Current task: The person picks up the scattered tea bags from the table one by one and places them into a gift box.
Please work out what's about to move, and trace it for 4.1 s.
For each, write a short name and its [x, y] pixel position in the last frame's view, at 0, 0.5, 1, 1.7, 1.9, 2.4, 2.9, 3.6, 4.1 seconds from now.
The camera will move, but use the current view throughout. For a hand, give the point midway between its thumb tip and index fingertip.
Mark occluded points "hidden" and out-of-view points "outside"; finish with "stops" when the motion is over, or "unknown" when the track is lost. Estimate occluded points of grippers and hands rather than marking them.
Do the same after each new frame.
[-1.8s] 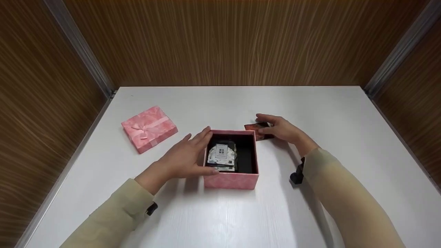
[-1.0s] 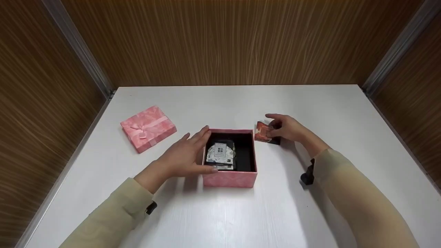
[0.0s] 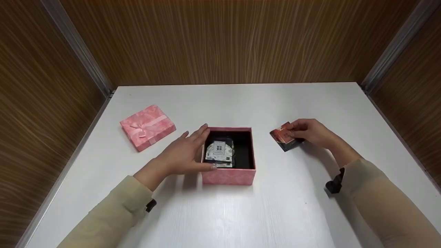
red and black tea bag: [286, 137] [290, 139] [286, 133] [261, 128] [250, 133] [233, 142] [228, 146] [223, 147] [220, 148]
right hand: [291, 131] [296, 132] [292, 125] [271, 122] [260, 127] [239, 138] [232, 142] [229, 145] [227, 146]

